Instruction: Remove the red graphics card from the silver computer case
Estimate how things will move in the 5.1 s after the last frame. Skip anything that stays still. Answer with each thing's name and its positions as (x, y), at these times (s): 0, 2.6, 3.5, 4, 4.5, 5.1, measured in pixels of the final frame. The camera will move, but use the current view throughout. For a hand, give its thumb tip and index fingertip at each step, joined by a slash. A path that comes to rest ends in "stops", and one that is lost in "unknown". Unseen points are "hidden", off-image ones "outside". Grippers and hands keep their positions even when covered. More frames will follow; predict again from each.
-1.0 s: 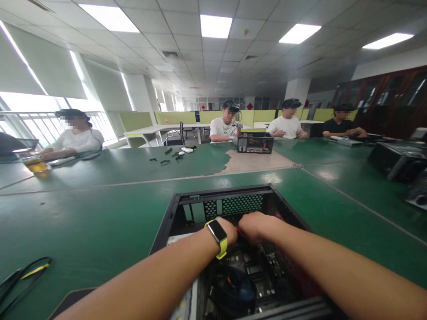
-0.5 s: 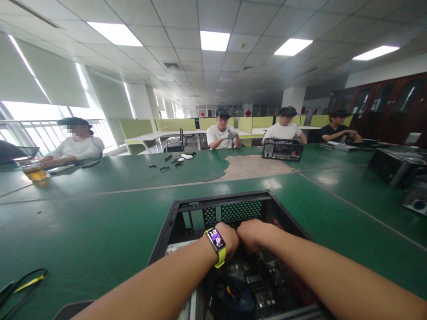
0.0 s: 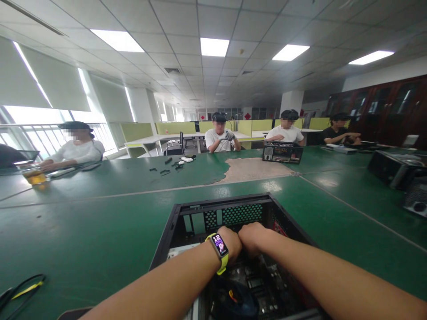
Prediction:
black computer case with teal fan: (395, 170) hidden (266, 274) stops

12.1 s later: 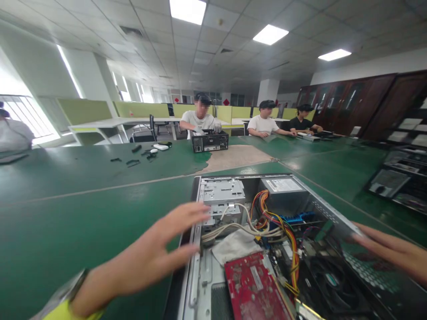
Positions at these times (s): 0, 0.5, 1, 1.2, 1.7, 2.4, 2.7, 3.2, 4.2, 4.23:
silver computer case: hidden (286, 251) (262, 273) (269, 267) stops
red graphics card: (254, 288) (254, 288) (254, 288) (254, 288) (285, 249) (288, 212) (309, 230) (258, 222) (267, 238) (270, 236)
bundle of beige cables: (234, 228) (234, 228) (234, 228) (236, 232) (243, 246) (240, 234) (240, 233) (242, 235) stops
left hand: (197, 239)/(207, 212) (200, 182)/(192, 192) (210, 319)/outside (257, 232)/(247, 232) (244, 213)/(242, 211) (249, 194)/(241, 194) (249, 189)/(241, 192) (246, 187)/(240, 190) (246, 182)/(239, 186) (246, 182)/(239, 186)

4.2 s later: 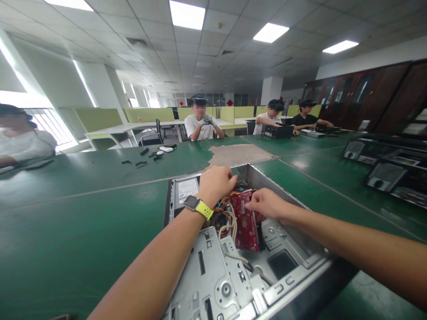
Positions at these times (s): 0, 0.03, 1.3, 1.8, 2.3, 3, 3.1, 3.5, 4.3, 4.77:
red graphics card: (245, 220) (247, 218) (283, 226) (249, 177) (268, 240) (281, 213) (283, 232) (243, 214) (281, 215) (265, 223)
bundle of beige cables: (230, 222) (230, 222) (230, 222) (230, 222) (230, 222) (230, 222) (230, 222) (230, 222) (230, 222) (237, 229)
left hand: (235, 176)/(230, 180) (234, 176)/(230, 180) (216, 150)/(216, 156) (218, 153)/(218, 159) (219, 154)/(219, 161) (222, 159)/(220, 165) (223, 160)/(221, 167) (219, 157)/(218, 165) (224, 162)/(221, 169) (244, 199)/(242, 204)
right hand: (247, 205)/(253, 208) (247, 204)/(255, 207) (274, 206)/(277, 209) (258, 176)/(268, 183) (266, 216)/(272, 220) (276, 199)/(282, 203) (277, 217)/(281, 222) (252, 203)/(257, 209) (272, 207)/(270, 209) (270, 243)/(260, 220)

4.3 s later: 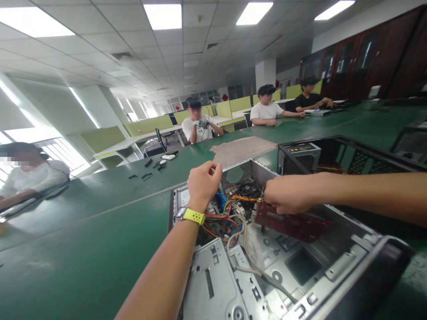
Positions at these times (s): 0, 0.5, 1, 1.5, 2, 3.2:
red graphics card: (290, 222) (275, 231) (275, 230) hidden hidden hidden
bundle of beige cables: (240, 236) (244, 238) (245, 248) (244, 253) (230, 218) (230, 218)
left hand: (221, 165)/(219, 173) (248, 202)/(248, 208) (253, 222)/(239, 227) (243, 230)/(246, 221) (188, 246)/(186, 212) (266, 229)/(262, 230)
right hand: (281, 208)/(279, 209) (285, 247)/(271, 221) (301, 231)/(294, 223) (249, 241)/(243, 232) (242, 217)/(255, 232) (259, 206)/(260, 208)

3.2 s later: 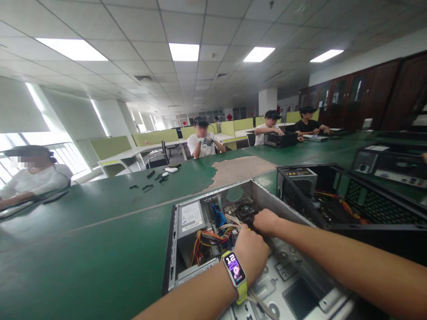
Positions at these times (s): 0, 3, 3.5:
left hand: (263, 253)/(259, 254) (243, 248)/(245, 238) (244, 239)/(243, 235)

